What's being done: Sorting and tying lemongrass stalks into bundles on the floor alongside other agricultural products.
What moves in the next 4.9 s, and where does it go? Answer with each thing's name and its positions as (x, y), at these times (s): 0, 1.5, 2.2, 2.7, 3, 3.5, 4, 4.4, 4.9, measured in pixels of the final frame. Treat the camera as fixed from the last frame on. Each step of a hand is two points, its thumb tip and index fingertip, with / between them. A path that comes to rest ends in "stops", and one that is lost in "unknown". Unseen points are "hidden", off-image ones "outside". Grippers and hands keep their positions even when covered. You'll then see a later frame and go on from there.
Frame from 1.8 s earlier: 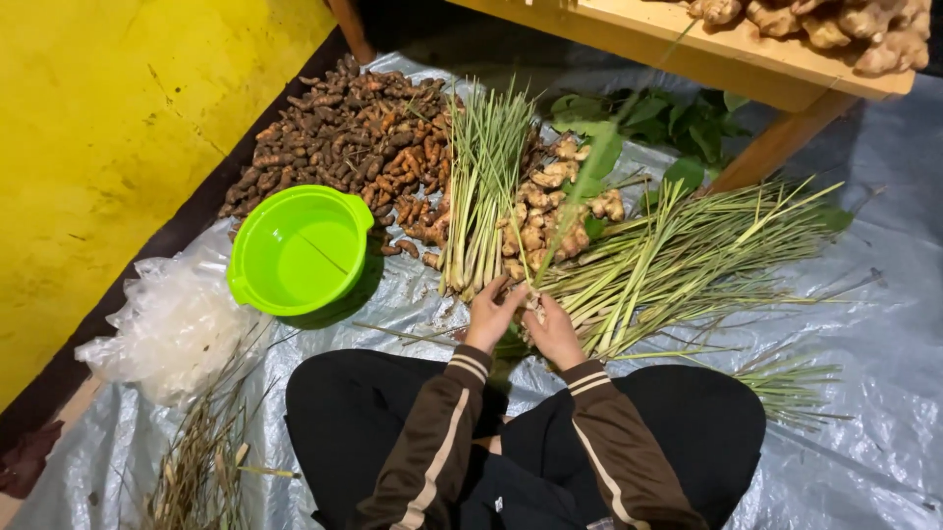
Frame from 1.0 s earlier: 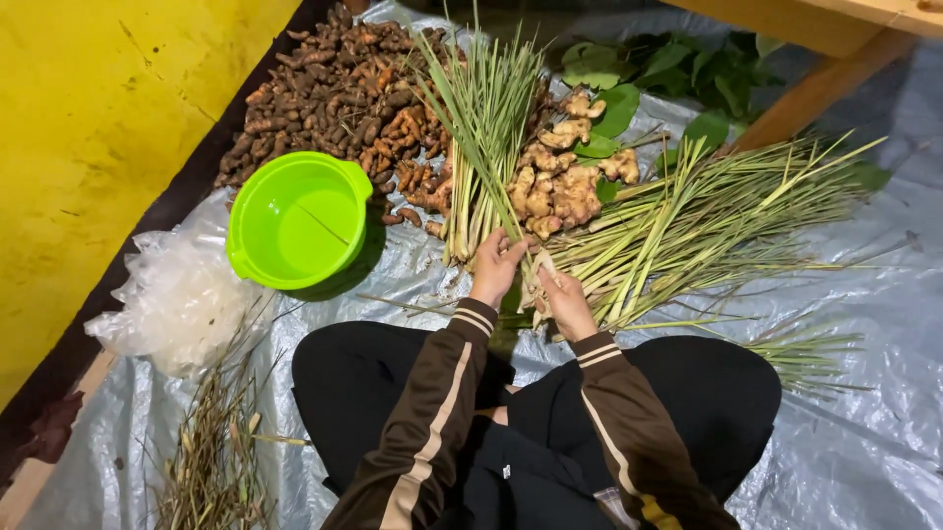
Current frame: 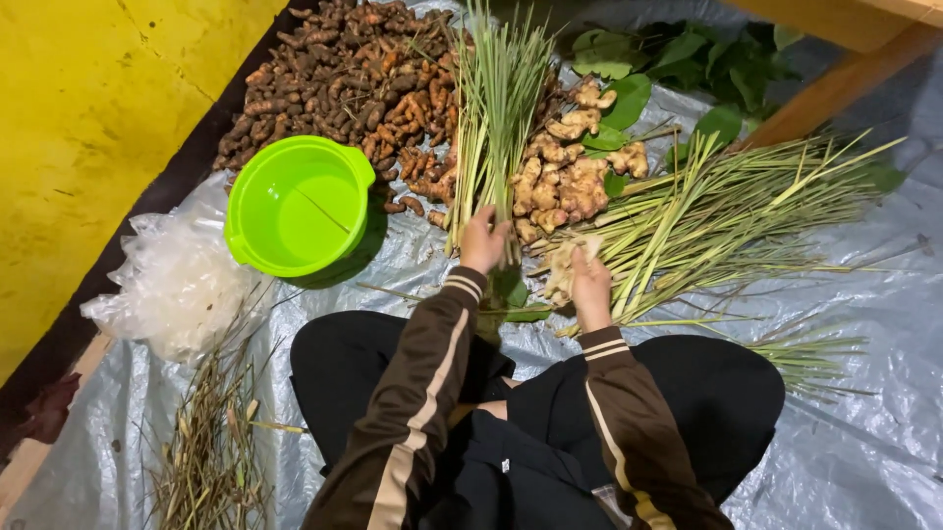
beige wiping cloth: (567, 265) (654, 240) (608, 260) (588, 272) (574, 275) (571, 277) (575, 272) (556, 283) (557, 282)
lemongrass stalk: hidden hidden (540, 201) (596, 225) (598, 220) (595, 224) (597, 219) (601, 215) (565, 186)
left hand: (516, 224)/(498, 207) (620, 297)/(623, 260) (544, 242)/(557, 250) (562, 279)/(570, 289) (555, 282)/(559, 275) (556, 282)/(559, 284) (542, 277)/(550, 290) (530, 278)/(542, 291) (520, 284)/(531, 294)
right hand: (573, 249)/(567, 251) (692, 225)/(668, 219) (628, 229)/(608, 264) (601, 239)/(599, 241) (574, 255)/(570, 254) (565, 259)/(565, 261) (605, 233)/(584, 240) (551, 269)/(553, 269) (566, 263)/(566, 256)

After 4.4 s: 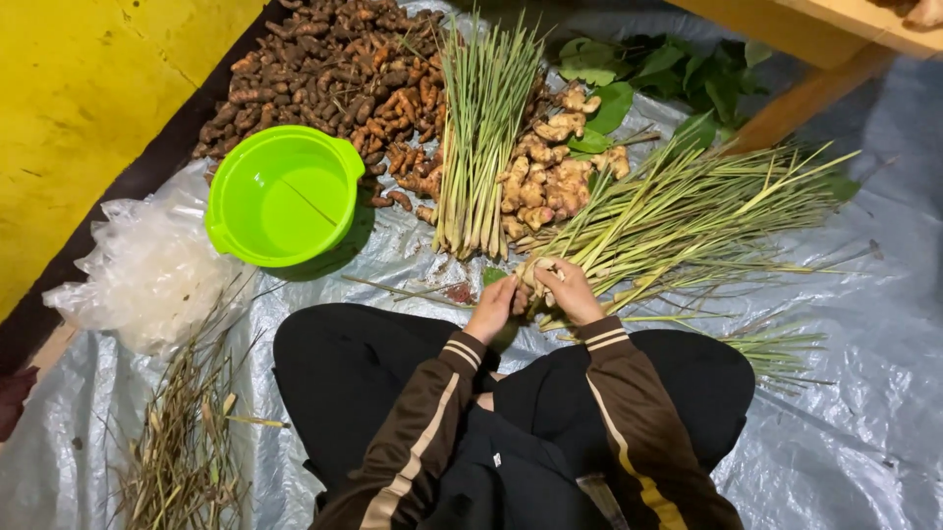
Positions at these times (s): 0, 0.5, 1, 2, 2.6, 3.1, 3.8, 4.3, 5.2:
beige wiping cloth: (539, 280) (540, 279) (524, 280) (519, 276) (536, 268) (514, 281) (510, 285) (510, 282) (633, 257)
lemongrass stalk: (584, 215) (550, 186) (534, 160) (566, 214) (579, 226) (553, 215) (451, 208) (433, 169) (592, 224)
left hand: (514, 275)/(524, 288) (503, 281)/(513, 291) (496, 279)/(507, 288) (506, 286)/(506, 297) (502, 288)/(507, 304) (500, 286)/(498, 302) (495, 279)/(498, 273) (486, 269)/(492, 265) (540, 309)/(533, 297)
right hand: (535, 266)/(537, 266) (549, 261)/(549, 254) (536, 268)/(537, 262) (519, 268)/(522, 263) (557, 244)/(557, 240) (510, 282)/(507, 282) (502, 291)/(505, 297) (506, 280)/(513, 295) (680, 241)/(663, 226)

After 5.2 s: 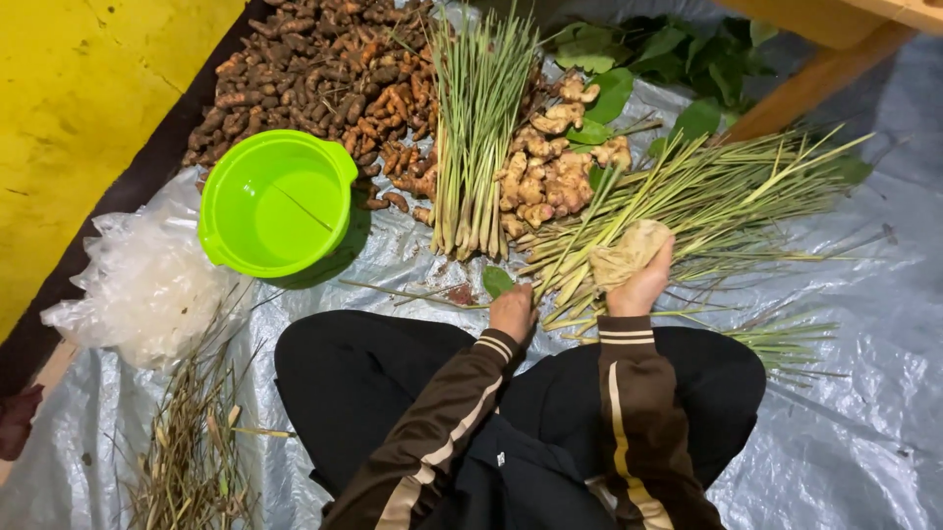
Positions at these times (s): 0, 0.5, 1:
beige wiping cloth: (628, 255) (532, 270) (507, 290)
lemongrass stalk: (585, 221) (517, 166) (550, 193)
left hand: (536, 310)/(528, 298) (497, 279)/(499, 267) (494, 299)/(498, 294)
right hand: (674, 237)/(657, 222) (537, 257)/(534, 250) (495, 285)/(498, 279)

